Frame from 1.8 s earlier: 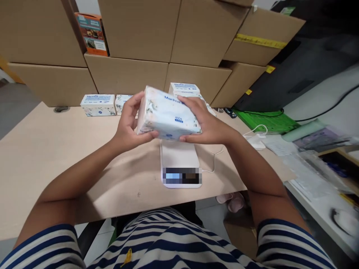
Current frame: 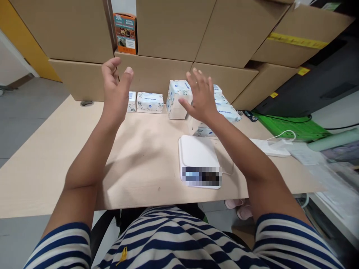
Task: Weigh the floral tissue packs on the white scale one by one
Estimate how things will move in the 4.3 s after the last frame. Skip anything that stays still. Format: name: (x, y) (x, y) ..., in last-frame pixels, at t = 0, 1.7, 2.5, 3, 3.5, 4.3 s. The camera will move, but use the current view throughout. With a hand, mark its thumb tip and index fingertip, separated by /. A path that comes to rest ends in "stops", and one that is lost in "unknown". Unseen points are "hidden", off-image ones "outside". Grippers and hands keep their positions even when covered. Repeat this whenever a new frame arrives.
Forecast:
floral tissue pack: (150, 102) (155, 127) (209, 139) (212, 140) stops
left hand: (143, 71)/(123, 52) (153, 138)/(150, 114) (200, 156)/(197, 119) (189, 158)/(188, 131) (190, 159)/(193, 132) (178, 148)/(183, 129)
right hand: (178, 100)/(183, 78) (257, 141)/(285, 128) (255, 140)/(258, 126) (232, 156)/(227, 126) (230, 160)/(228, 128) (267, 145)/(249, 123)

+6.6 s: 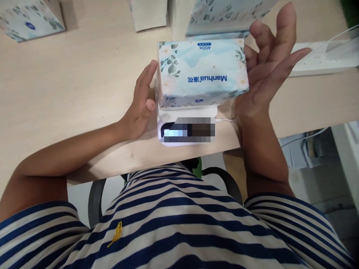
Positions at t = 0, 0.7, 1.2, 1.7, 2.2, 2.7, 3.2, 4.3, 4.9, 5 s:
floral tissue pack: (202, 72) (193, 79) (182, 86) (124, 62) (110, 44) (119, 44) (121, 40) (116, 49) (125, 49) (127, 49)
right hand: (308, 54)/(274, 7) (272, 66)/(258, 15) (190, 109)/(213, 47) (126, 85)/(127, 33) (143, 66)/(142, 27) (154, 82)/(165, 45) (150, 81)/(154, 57) (163, 85)/(161, 72) stops

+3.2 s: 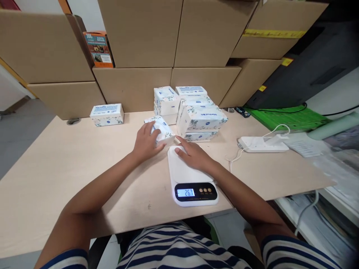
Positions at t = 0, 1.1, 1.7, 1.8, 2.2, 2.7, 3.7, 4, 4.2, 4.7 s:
floral tissue pack: (160, 130) (155, 132) (161, 134) (163, 134) (173, 130) (176, 130) stops
floral tissue pack: (107, 114) (107, 114) (107, 114) (107, 114) (107, 114) (107, 114) (110, 116) (117, 130) (120, 146) (132, 144)
left hand: (164, 144)/(161, 133) (157, 121)/(140, 112) (156, 133)/(143, 120) (158, 134)/(147, 121) (172, 132)/(157, 122) (171, 130)/(162, 121) (111, 100)/(96, 102) (121, 116)/(110, 119) (119, 133)/(110, 142) (134, 155)/(128, 134)
right hand: (173, 148)/(174, 136) (180, 151)/(177, 143) (180, 151)/(177, 144) (180, 150)/(177, 144) (180, 148)/(178, 141) (182, 147)/(184, 135) (193, 143)/(186, 137) (192, 144)/(185, 138) (192, 144)/(187, 136) (205, 141)/(196, 124)

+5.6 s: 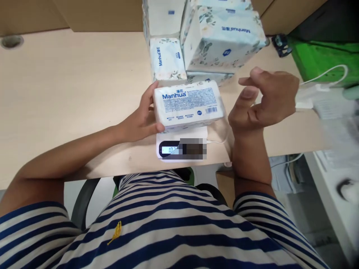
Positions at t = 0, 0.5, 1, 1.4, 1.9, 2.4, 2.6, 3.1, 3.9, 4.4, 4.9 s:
floral tissue pack: (188, 105) (198, 102) (199, 102) (199, 102) (199, 101) (192, 105) (185, 101) (167, 14) (150, 44) (143, 45) (151, 41)
left hand: (158, 135)/(156, 80) (161, 130)/(161, 78) (157, 137)/(158, 80) (168, 137)/(167, 86) (172, 132)/(173, 85) (167, 131)/(167, 86) (161, 122)/(163, 83) (156, 109)/(138, 73) (154, 107)/(148, 80) (155, 106)/(151, 79) (161, 110)/(153, 81)
right hand: (250, 96)/(244, 77) (295, 77)/(234, 63) (282, 85)/(234, 66) (257, 92)/(228, 59) (252, 91)/(217, 65) (211, 129)/(209, 77) (195, 124)/(197, 86) (175, 51)/outside (149, 54)/(170, 38) (149, 82)/(161, 37) (159, 74)/(165, 37)

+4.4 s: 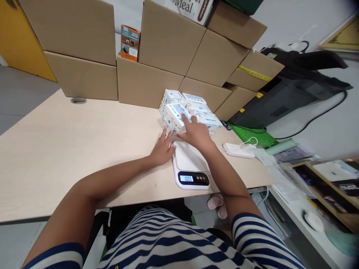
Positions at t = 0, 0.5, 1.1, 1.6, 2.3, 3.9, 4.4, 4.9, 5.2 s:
floral tissue pack: (176, 116) (180, 115) (182, 114) (187, 116) stops
floral tissue pack: (210, 121) (210, 121) (210, 121) (210, 121) (213, 120) (205, 121) (222, 126) (205, 143) (205, 143)
right hand: (176, 131)/(183, 114) (182, 128)/(185, 114) (185, 126)/(189, 113) (229, 128)/(237, 118) (220, 128)/(221, 119) (224, 121)/(214, 120) (247, 146)/(239, 119) (233, 164)/(218, 144) (255, 140)/(244, 121)

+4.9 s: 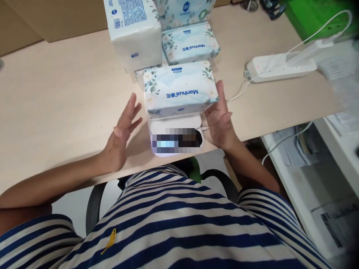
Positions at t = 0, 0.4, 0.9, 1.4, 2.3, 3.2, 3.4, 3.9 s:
floral tissue pack: (180, 90) (180, 90) (180, 90) (180, 90) (181, 92) (140, 111) (99, 113) hidden
left hand: (120, 133)/(138, 96) (120, 109)/(134, 76) (114, 103)/(127, 74) (117, 102)/(132, 76) unknown
right hand: (231, 116)/(212, 79) (307, 41)/outside (309, 55)/outside (290, 56)/(266, 5) (256, 75)/(215, 32) (252, 87)/(226, 36) (247, 86)/(219, 42) (230, 78)/(221, 39)

